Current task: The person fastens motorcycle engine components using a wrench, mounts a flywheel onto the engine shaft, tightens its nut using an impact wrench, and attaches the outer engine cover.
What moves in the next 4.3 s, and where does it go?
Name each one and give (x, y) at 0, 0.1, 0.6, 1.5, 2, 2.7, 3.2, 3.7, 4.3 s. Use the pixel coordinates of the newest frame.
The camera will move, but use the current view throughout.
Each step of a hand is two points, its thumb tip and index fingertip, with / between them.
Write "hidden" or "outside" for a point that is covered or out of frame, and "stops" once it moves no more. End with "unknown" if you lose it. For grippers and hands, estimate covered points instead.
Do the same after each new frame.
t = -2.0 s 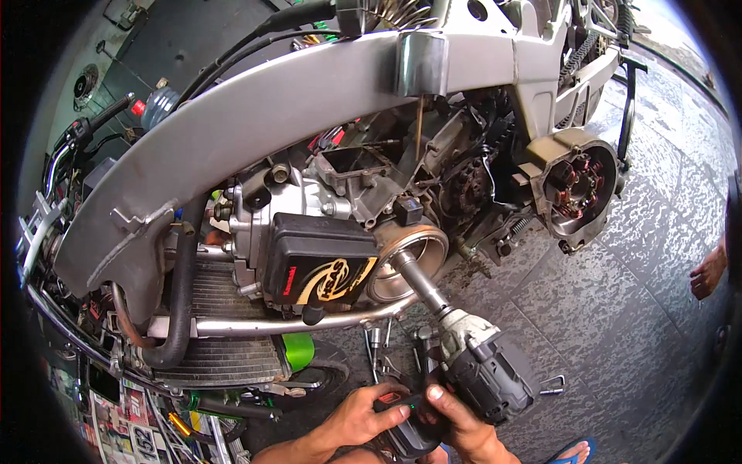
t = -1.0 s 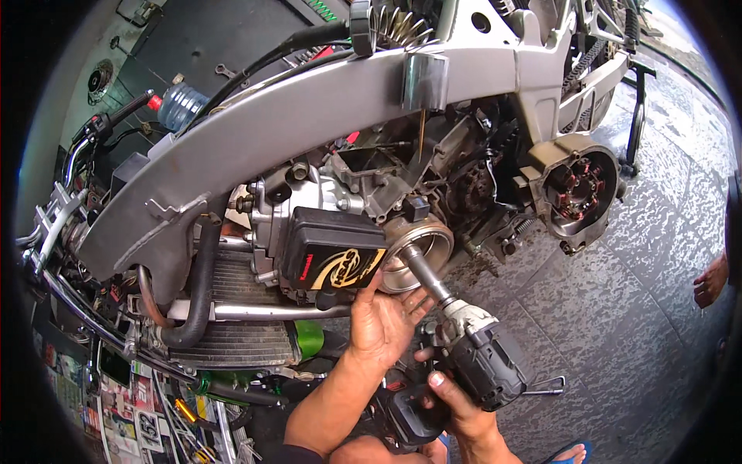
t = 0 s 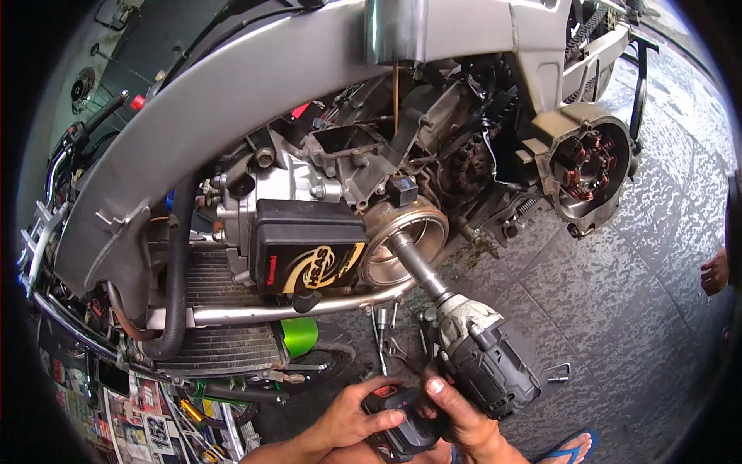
cordless impact wrench: (481, 357) (481, 357) (474, 356) (497, 361) (501, 322) (502, 334) stops
round metal flywheel: (402, 242) (402, 242) (402, 242) (402, 242) (402, 242) (402, 242) (400, 231) (406, 231) (387, 238)
left hand: (404, 417)/(404, 384) (402, 416)/(401, 385) (400, 411)/(401, 383) (416, 255)/(442, 263) (442, 296)/(451, 300) (408, 311)/(428, 312) (355, 255)/(409, 227) (373, 308)/(399, 292) outside/(488, 461)
right hand: (426, 385)/(429, 370) (428, 386)/(432, 382) (423, 374)/(417, 367) (469, 372)/(478, 340) (505, 330)/(501, 311) (400, 254)/(438, 229) (370, 257)/(446, 185) (362, 255)/(458, 203) (350, 266)/(444, 206)

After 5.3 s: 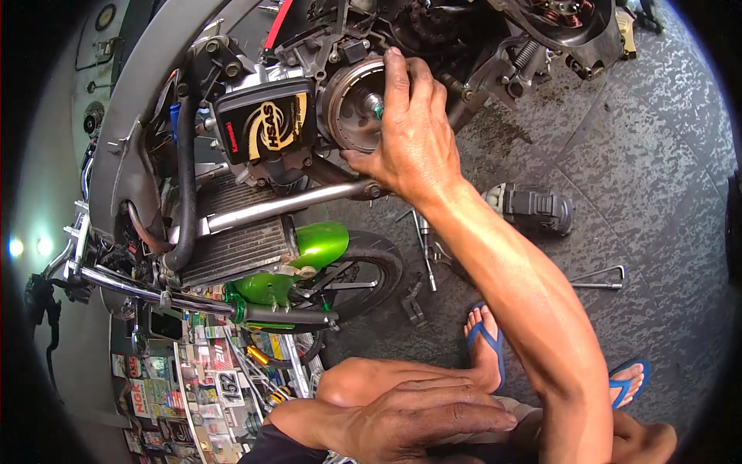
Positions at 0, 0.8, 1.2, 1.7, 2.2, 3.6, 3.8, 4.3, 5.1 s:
bronze engine cover with stator coils: (562, 23) (562, 23) (562, 23) (562, 23) (562, 23) (580, 64) (566, 72) (517, 96) (387, 104)
left hand: outside/(507, 418) outside/(492, 423) outside/(486, 424) outside/(488, 418) (458, 458)/(484, 414) (599, 125)/(514, 63) (586, 128)/(505, 66) (475, 168)/(431, 127) (382, 166)/(356, 147)
right hand: (360, 149)/(403, 51) (370, 151)/(389, 53) (354, 152)/(417, 61) (357, 152)/(415, 61) (364, 149)/(423, 67) (656, 76)/(603, 41) (648, 92)/(587, 51) (588, 79)/(511, 61) (382, 110)/(437, 55)

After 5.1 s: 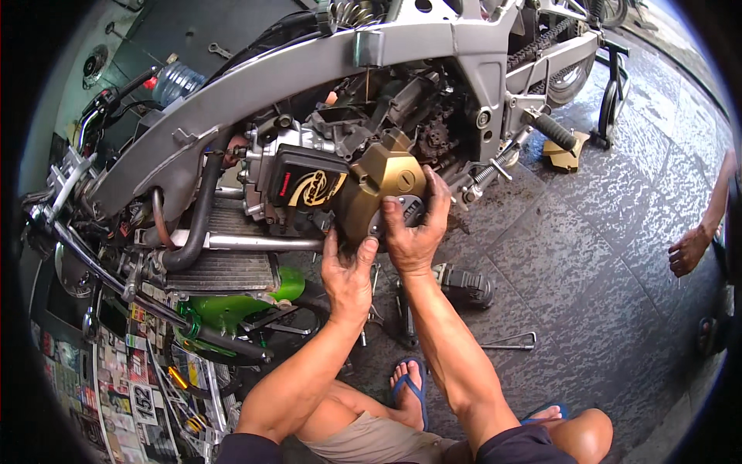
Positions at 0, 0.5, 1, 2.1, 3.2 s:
bronze engine cover with stator coils: (383, 191) (375, 181) (372, 176) (369, 188) (394, 205)
left hand: (373, 237)/(349, 216) (366, 228)/(346, 212) (363, 229)/(351, 220) (353, 236)/(347, 230) (418, 102)/(412, 89)
right hand: (384, 198)/(430, 168) (380, 182)/(420, 153) (363, 172)/(411, 151) (406, 170)/(436, 150) (429, 96)/(433, 95)

